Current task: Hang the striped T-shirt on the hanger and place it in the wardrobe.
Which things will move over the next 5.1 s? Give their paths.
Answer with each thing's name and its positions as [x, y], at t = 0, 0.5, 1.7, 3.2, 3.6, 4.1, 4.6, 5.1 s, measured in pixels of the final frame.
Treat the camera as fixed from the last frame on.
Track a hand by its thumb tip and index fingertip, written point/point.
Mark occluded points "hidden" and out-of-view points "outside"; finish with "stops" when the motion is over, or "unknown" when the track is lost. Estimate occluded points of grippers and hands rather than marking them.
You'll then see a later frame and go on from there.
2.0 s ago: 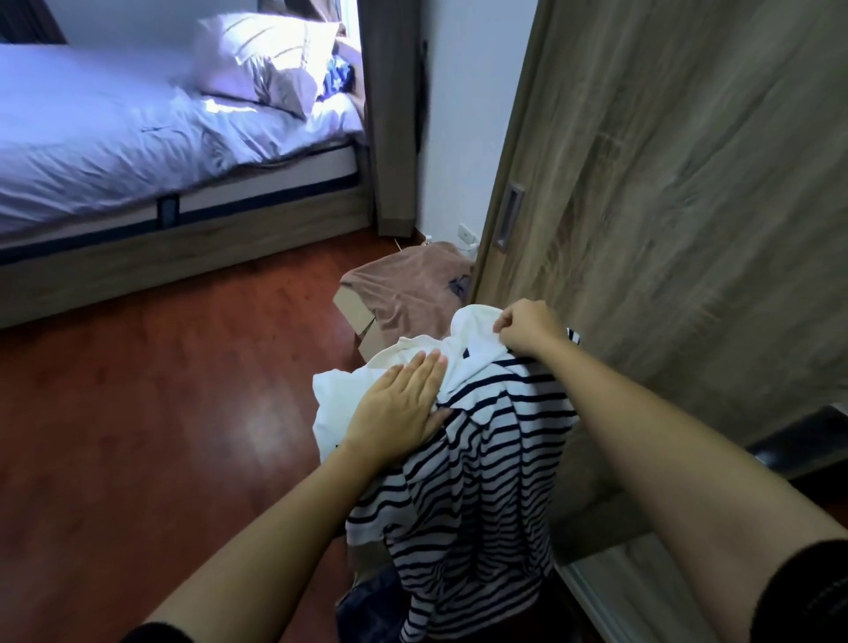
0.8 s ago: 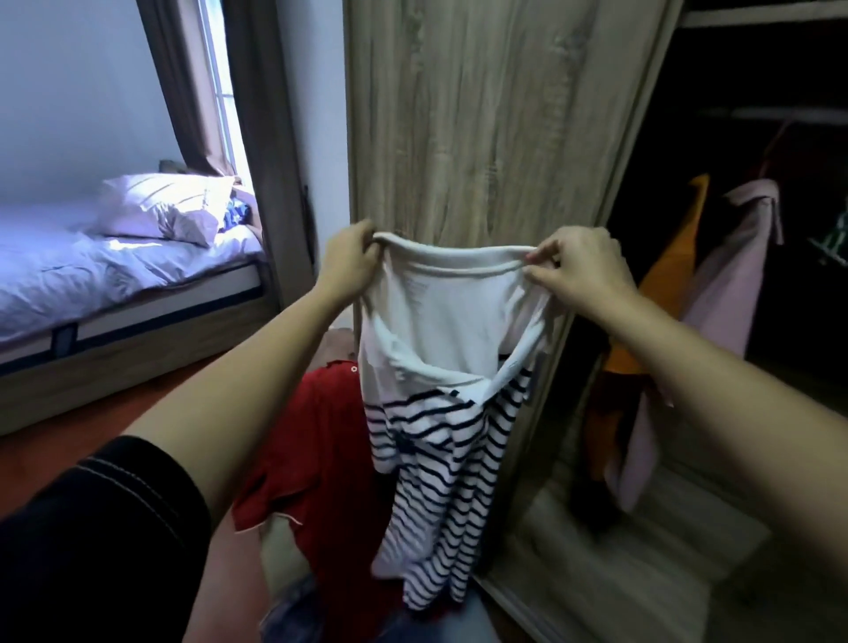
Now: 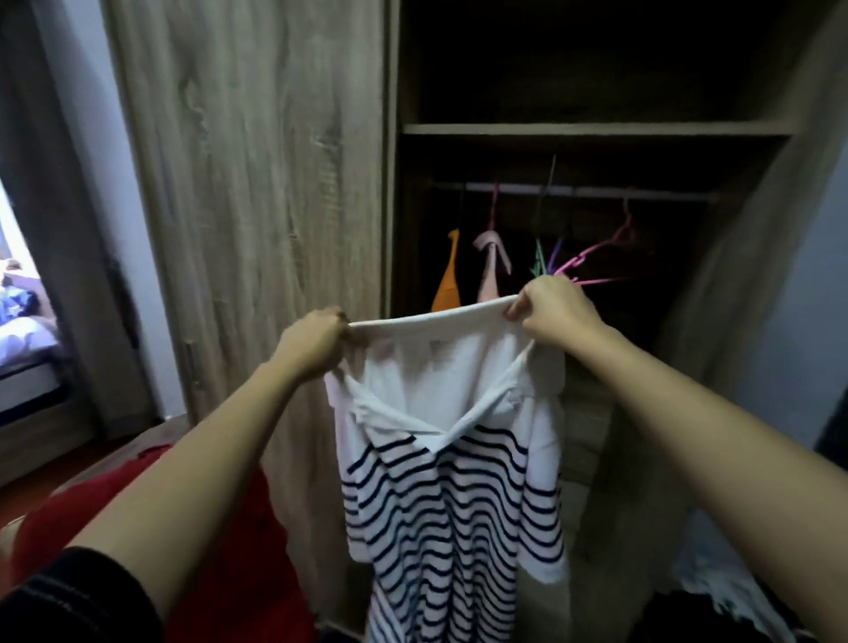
white and navy striped polo shirt: [448, 471] [490, 479] [584, 388] [579, 412] [579, 447] [556, 431] [601, 405] [573, 413]
green plastic hanger: [539, 255] [539, 255] [539, 255] [509, 243] [481, 310] [520, 330] [506, 294] [573, 295]
left hand: [330, 340]/[363, 333] [404, 324]/[426, 308] [525, 244]/[523, 255] [494, 256]/[491, 268] [461, 295]/[453, 317] [501, 317]/[490, 344] [536, 377]/[535, 357] [442, 360]/[457, 340]
right hand: [532, 319]/[512, 315] [643, 354]/[607, 342] [591, 287]/[576, 281] [603, 324]/[593, 311] [614, 329]/[601, 314] [563, 309]/[542, 285] [545, 245]/[564, 257] [613, 262]/[628, 280]

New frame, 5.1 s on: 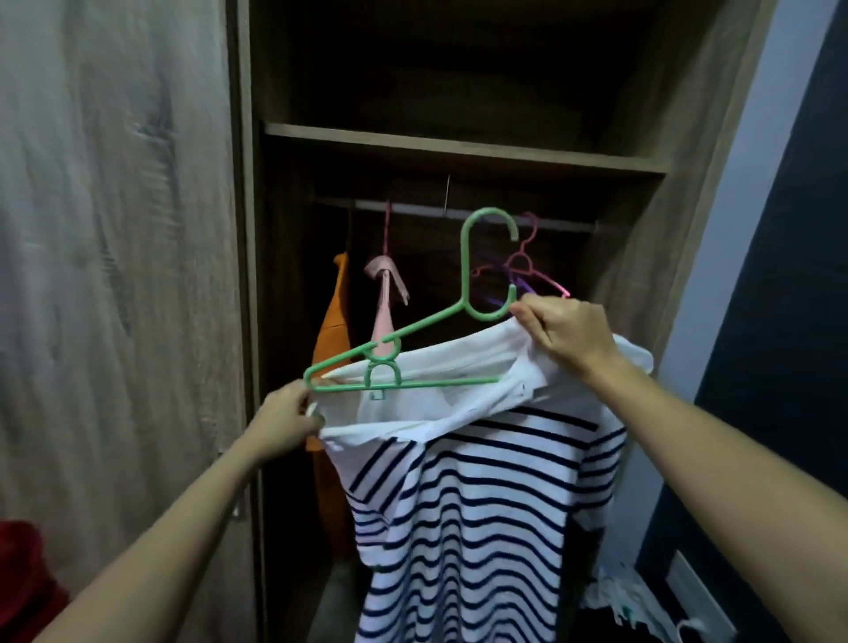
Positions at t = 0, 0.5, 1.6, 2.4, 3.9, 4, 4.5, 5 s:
white and navy striped polo shirt: [477, 484] [429, 482] [391, 453] [397, 463] [441, 415] [437, 405] [419, 390] [407, 359]
green plastic hanger: [470, 338] [447, 328] [389, 283] [405, 299] [428, 283] [421, 275] [412, 266] [408, 212]
left hand: [317, 425]/[337, 394] [393, 379]/[391, 355] [288, 280]/[292, 289] [295, 324]/[310, 313] [402, 292]/[377, 269] [402, 286]/[368, 265] [369, 286]/[349, 261] [373, 288]/[358, 259]
right hand: [513, 302]/[528, 319] [487, 303]/[500, 324] [549, 371]/[548, 365] [507, 311]/[520, 331] [412, 336]/[409, 313] [411, 328]/[406, 306] [397, 299]/[398, 288] [395, 237]/[391, 237]

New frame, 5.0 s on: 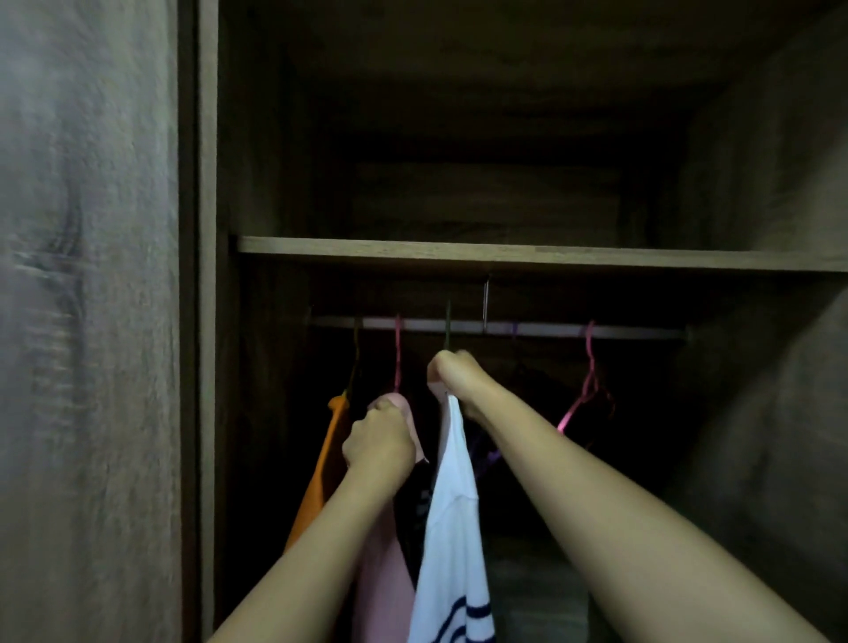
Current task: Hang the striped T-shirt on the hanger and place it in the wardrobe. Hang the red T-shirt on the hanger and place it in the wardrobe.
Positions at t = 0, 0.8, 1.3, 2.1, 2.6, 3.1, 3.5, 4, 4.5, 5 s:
white and navy striped polo shirt: [453, 544] [445, 571] [443, 625] outside stops
green plastic hanger: [448, 338] [443, 373] [453, 378] hidden hidden hidden hidden hidden hidden [455, 376]
left hand: [403, 451]/[377, 404] [400, 466]/[376, 408] [388, 542]/[354, 489] unknown
right hand: [432, 374]/[427, 374] [437, 413]/[437, 412] [452, 494]/[453, 431] unknown

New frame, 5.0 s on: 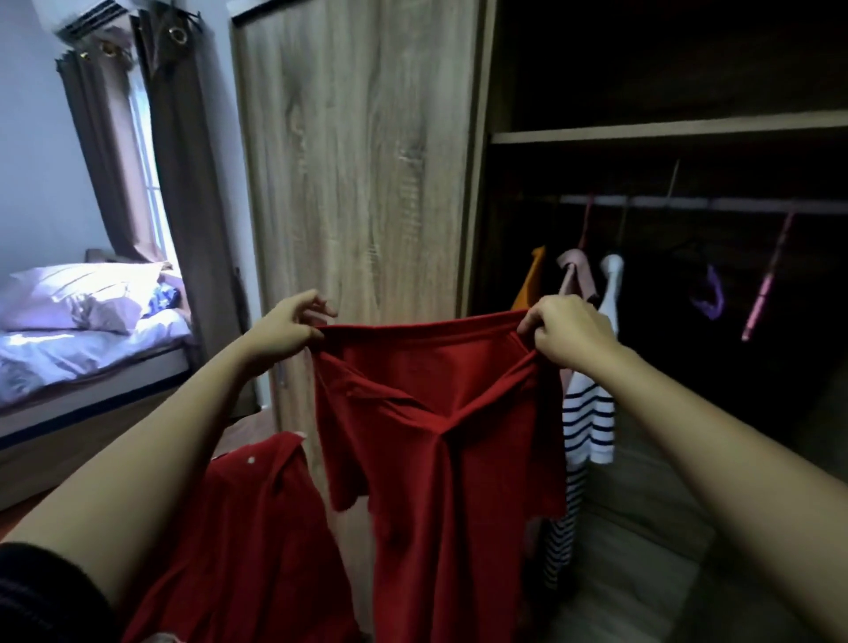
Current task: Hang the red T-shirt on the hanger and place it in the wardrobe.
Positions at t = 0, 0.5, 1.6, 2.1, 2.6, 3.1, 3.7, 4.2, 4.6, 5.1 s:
red polo shirt with yellow trim: [444, 471] [479, 472] [693, 484] [727, 424] [730, 430] [711, 484] [684, 515] [651, 484] [636, 477] [646, 504]
purple plastic hanger: [709, 285] [709, 285] [709, 285] [709, 285] [726, 267] [680, 279] [565, 353] [586, 375] [561, 321] [592, 326]
left hand: [311, 344]/[331, 322] [368, 329]/[392, 321] [604, 290]/[603, 285] [724, 259]/[698, 269] [740, 266]/[727, 270] [675, 286]/[656, 292] [502, 347]/[493, 348] [553, 372]/[540, 379] [526, 335]/[513, 313] [529, 450]/[525, 423]
right hand: [543, 331]/[511, 330] [588, 350]/[581, 350] [748, 326]/[698, 316] [805, 317]/[758, 299] [817, 345]/[772, 325] [773, 379]/[736, 355] [743, 396]/[734, 358] [640, 342]/[615, 321] [601, 294]/[635, 306] [662, 308]/[693, 322]

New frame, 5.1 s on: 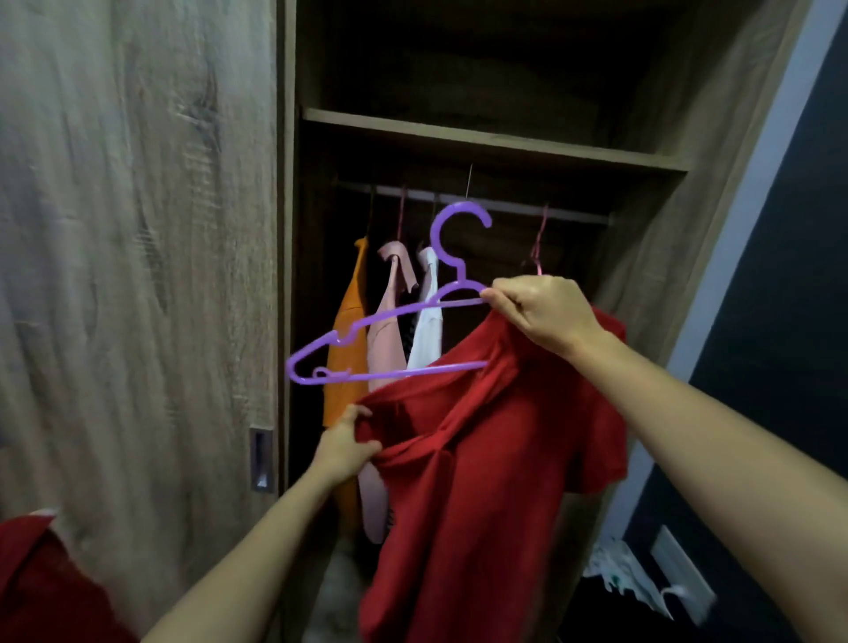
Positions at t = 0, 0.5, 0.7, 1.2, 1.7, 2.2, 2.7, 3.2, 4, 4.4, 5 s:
red polo shirt with yellow trim: [484, 471] [463, 512] [450, 486] [465, 497] [448, 468] [463, 473] [399, 437] [401, 477] [488, 425] [503, 348] [500, 316]
purple plastic hanger: [444, 325] [467, 357] [491, 328] [476, 340] [462, 309] [468, 281] [393, 261] [446, 314] [492, 270] [506, 228] [496, 217]
left hand: [375, 446]/[367, 419] [384, 375]/[374, 344] [421, 402]/[432, 354] [395, 340]/[372, 350] [359, 300]/[373, 303] [348, 299]/[326, 300] [290, 278]/[246, 296] [375, 332]/[338, 337] [437, 305]/[429, 298] [447, 299]/[435, 276] [446, 294]/[447, 259]
right hand: [488, 299]/[505, 308] [499, 339]/[517, 352] [524, 312]/[533, 330] [502, 316]/[501, 321] [550, 340]/[549, 338] [551, 304]/[549, 303] [569, 446]/[572, 442] [446, 296]/[434, 302] [478, 310]/[485, 303] [489, 270]/[486, 259] [475, 242]/[468, 249]

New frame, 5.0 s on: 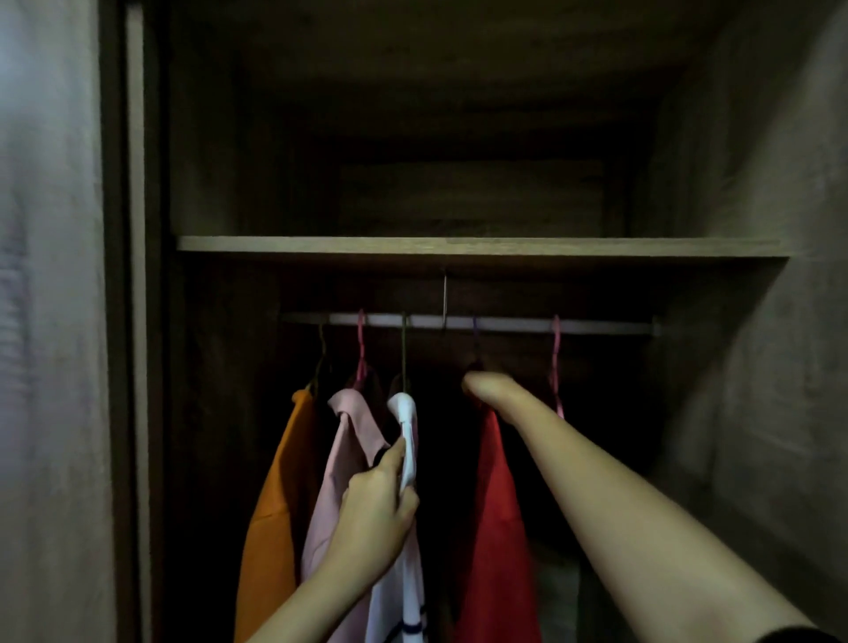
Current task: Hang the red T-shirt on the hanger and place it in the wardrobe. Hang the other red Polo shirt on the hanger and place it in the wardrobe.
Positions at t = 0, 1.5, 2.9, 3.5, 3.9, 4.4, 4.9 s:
red polo shirt with yellow trim: [500, 537] hidden hidden [496, 519] stops
right hand: [463, 377]/[456, 386] outside outside outside outside outside outside/[633, 612]

